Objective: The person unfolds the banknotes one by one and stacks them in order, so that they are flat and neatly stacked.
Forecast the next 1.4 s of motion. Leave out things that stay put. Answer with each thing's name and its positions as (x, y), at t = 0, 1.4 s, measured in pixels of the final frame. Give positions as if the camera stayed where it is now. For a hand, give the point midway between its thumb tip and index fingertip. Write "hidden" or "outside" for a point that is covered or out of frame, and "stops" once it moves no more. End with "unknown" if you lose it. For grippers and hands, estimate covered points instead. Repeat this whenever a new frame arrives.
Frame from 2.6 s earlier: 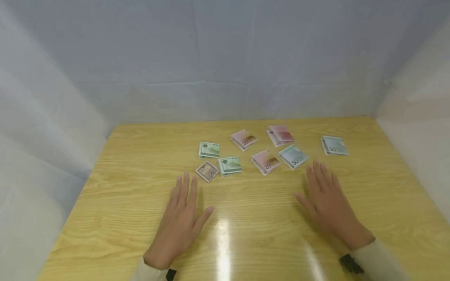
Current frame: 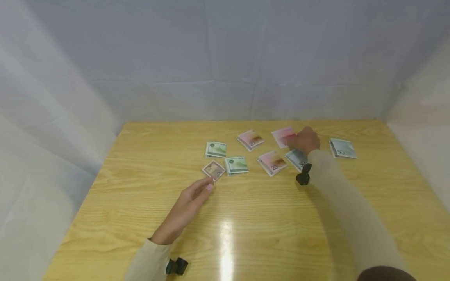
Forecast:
pink 100 banknote: (284, 137) (291, 129)
right hand: (286, 142) (293, 130)

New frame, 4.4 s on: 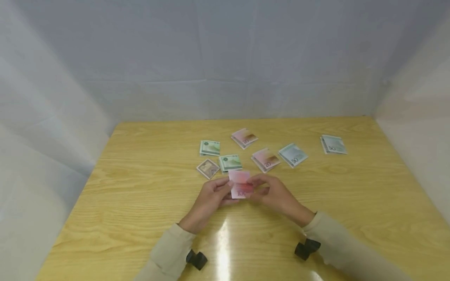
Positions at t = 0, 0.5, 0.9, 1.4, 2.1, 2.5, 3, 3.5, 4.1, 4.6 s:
pink 100 banknote: (240, 184) (242, 184) (241, 184) (240, 189) (248, 192) (249, 193) (250, 194) (251, 194) (254, 200) (253, 202)
left hand: (229, 179) (234, 179) (235, 181) (234, 184) (227, 187) (221, 189) (220, 191) (219, 192) (223, 199) (222, 202)
right hand: (242, 188) (236, 187) (234, 189) (234, 191) (253, 187) (257, 187) (267, 193) (268, 192) (267, 195) (268, 199)

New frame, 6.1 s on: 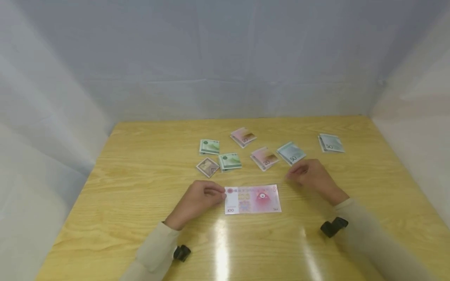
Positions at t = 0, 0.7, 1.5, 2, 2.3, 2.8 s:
blue-green 50 banknote: (291, 153) (291, 153) (289, 153) (292, 150) (294, 149) (297, 146)
right hand: (281, 174) (295, 156) (291, 154) (294, 152) (298, 149) (300, 146)

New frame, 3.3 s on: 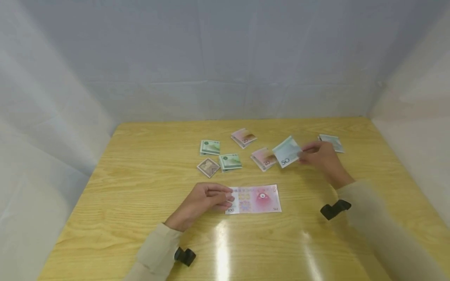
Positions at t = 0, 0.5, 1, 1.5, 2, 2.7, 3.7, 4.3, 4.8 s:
blue-green 50 banknote: (288, 151) (269, 162) (249, 175) (241, 179) (240, 181) (239, 180) (248, 183) (249, 186) (251, 189)
left hand: (223, 193) (225, 190) (227, 184) (226, 182) (230, 179) (233, 177) (222, 182) (219, 185) (221, 189)
right hand: (291, 153) (274, 164) (255, 175) (248, 180) (240, 182) (231, 182) (256, 179) (263, 183) (265, 186)

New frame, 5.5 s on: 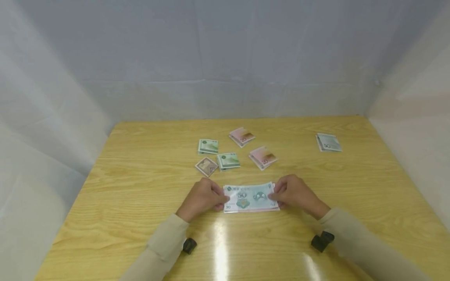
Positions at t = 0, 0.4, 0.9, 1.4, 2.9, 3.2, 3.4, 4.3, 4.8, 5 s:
blue-green 50 banknote: (250, 197) (250, 197) (252, 198) (254, 205) stops
blue-green 50 banknote: (328, 142) (328, 142) (328, 142) (328, 142) hidden (311, 144) (308, 144) (293, 153) (263, 175) (253, 181)
left hand: (221, 197) (220, 200) (221, 197) (218, 190) (219, 188) (220, 188) (220, 188) (223, 188) (227, 186) (229, 187)
right hand: (264, 195) (265, 195) (269, 190) (302, 159) unknown

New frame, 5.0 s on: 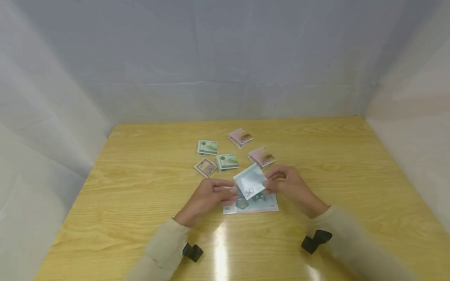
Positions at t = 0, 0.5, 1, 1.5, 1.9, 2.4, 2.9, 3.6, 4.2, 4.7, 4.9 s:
blue-green 50 banknote: (250, 181) (242, 182) (242, 185) (240, 184) (240, 184) (244, 186) (247, 186) (247, 186) (248, 191) (248, 195) (249, 196)
left hand: (228, 187) (230, 184) (232, 182) (234, 181) (234, 182) (230, 183) (223, 184) (218, 185) (219, 190) (219, 194) (220, 196)
right hand: (258, 180) (248, 184) (238, 186) (234, 188) (234, 188) (246, 187) (256, 184) (261, 184) (261, 190) (262, 193) (263, 194)

